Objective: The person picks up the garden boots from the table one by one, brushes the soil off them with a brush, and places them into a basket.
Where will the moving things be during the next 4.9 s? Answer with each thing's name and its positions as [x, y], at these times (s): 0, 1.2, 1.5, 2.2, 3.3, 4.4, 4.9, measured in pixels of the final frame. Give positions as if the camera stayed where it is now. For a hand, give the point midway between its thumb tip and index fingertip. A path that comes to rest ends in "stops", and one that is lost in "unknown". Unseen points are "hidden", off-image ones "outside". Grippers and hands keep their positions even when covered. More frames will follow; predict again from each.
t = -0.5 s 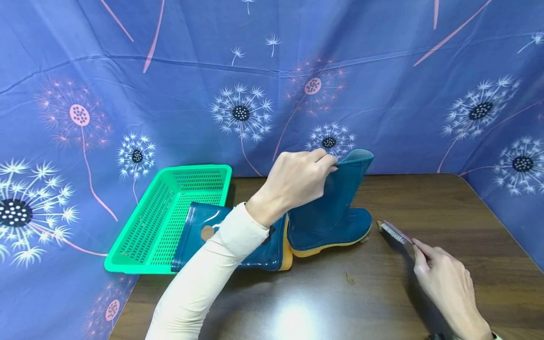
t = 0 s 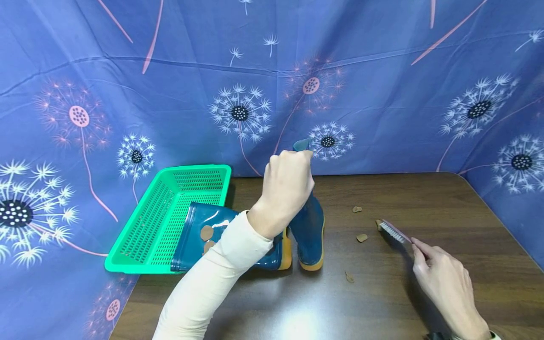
teal rubber boot with yellow sole: [307, 215] [298, 235] [298, 228] [284, 209] [269, 196] [162, 177] [125, 174]
pink scrub brush: [402, 236] [397, 241] [396, 240] [375, 232] [371, 229] [394, 233] [390, 232]
left hand: [314, 163] [302, 196] [301, 189] [292, 162] [272, 145] [147, 114] [97, 122]
right hand: [424, 246] [415, 250] [415, 250] [395, 245] [386, 242] [413, 246] [409, 244]

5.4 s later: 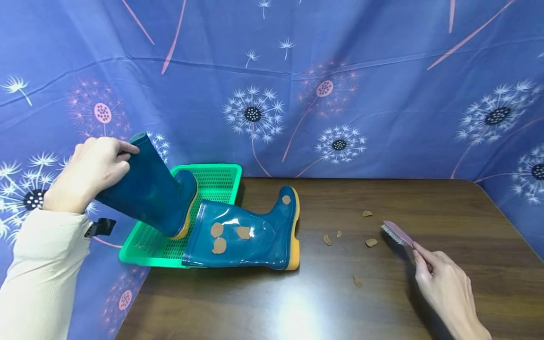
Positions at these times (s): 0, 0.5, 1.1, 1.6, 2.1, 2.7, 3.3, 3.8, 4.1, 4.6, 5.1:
teal rubber boot with yellow sole: [151, 194] [155, 208] [156, 211] [142, 204] stops
teal rubber boot with yellow sole: [252, 235] [252, 235] [252, 235] [251, 233] [262, 229] [284, 222] [282, 220] stops
pink scrub brush: [405, 239] [405, 241] [403, 242] [402, 241] [397, 241] [379, 224] [339, 208] [335, 207] [334, 207] [338, 203] [342, 198]
left hand: [131, 151] [138, 171] [145, 175] [201, 212] [220, 210] [248, 198] [256, 198] stops
right hand: [424, 251] [424, 253] [421, 253] [421, 253] [416, 253] [397, 237] [352, 219] [353, 220] [353, 220] stops

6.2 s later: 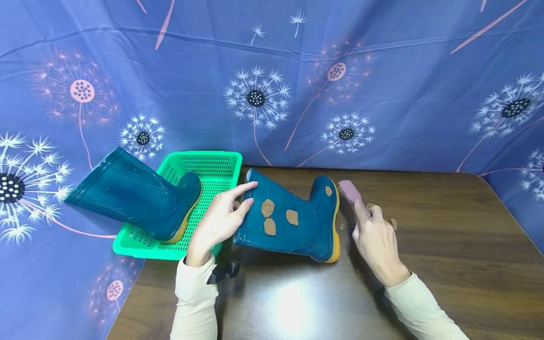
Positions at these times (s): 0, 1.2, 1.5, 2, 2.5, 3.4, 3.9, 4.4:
pink scrub brush: [354, 197] [358, 203] [355, 204] [322, 218] [308, 231] [305, 234] [322, 225] hidden
right hand: [361, 214] [365, 218] [366, 221] [339, 234] [331, 246] stops

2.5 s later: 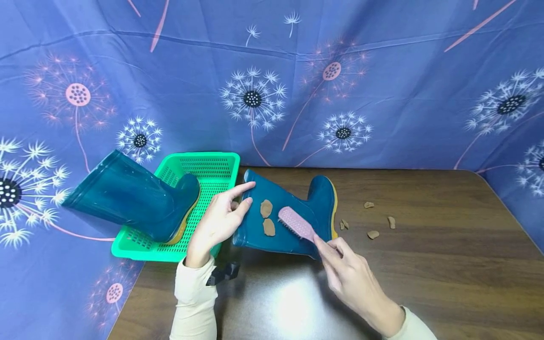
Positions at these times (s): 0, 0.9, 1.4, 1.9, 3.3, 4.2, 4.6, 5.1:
pink scrub brush: [305, 230] [302, 233] [319, 225] hidden [310, 238] [317, 239] [288, 237] [301, 231]

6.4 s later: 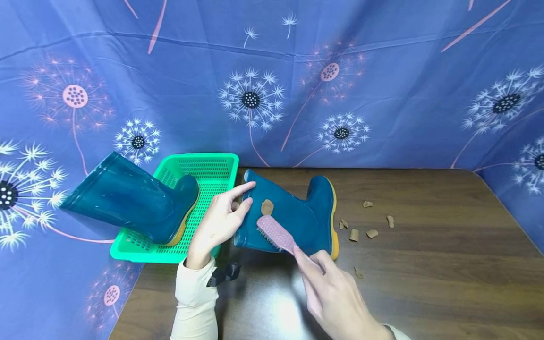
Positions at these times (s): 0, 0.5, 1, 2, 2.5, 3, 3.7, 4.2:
pink scrub brush: [284, 240] [299, 232] [282, 241] [297, 230] [316, 237] [337, 236] [313, 211] [291, 211]
right hand: [305, 257] [307, 255] [304, 260] [311, 254] [330, 254] [345, 253] [328, 233] [305, 233]

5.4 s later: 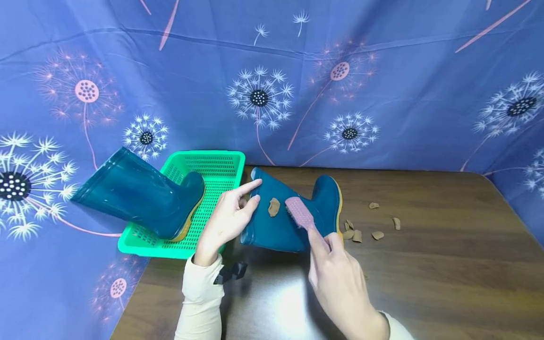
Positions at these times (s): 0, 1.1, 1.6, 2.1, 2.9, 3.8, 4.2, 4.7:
teal rubber boot with yellow sole: [293, 219] [294, 218] [294, 218] [294, 219] [282, 218] [302, 219] [306, 222] [311, 221]
pink scrub brush: [304, 219] [295, 214] [311, 231] [332, 223] [389, 225] [418, 237] stops
left hand: [265, 190] [264, 186] [265, 187] [265, 187] [261, 185] [304, 187] [317, 194] [314, 188]
right hand: [312, 238] [311, 237] [328, 249] [347, 240] [411, 242] [441, 257] stops

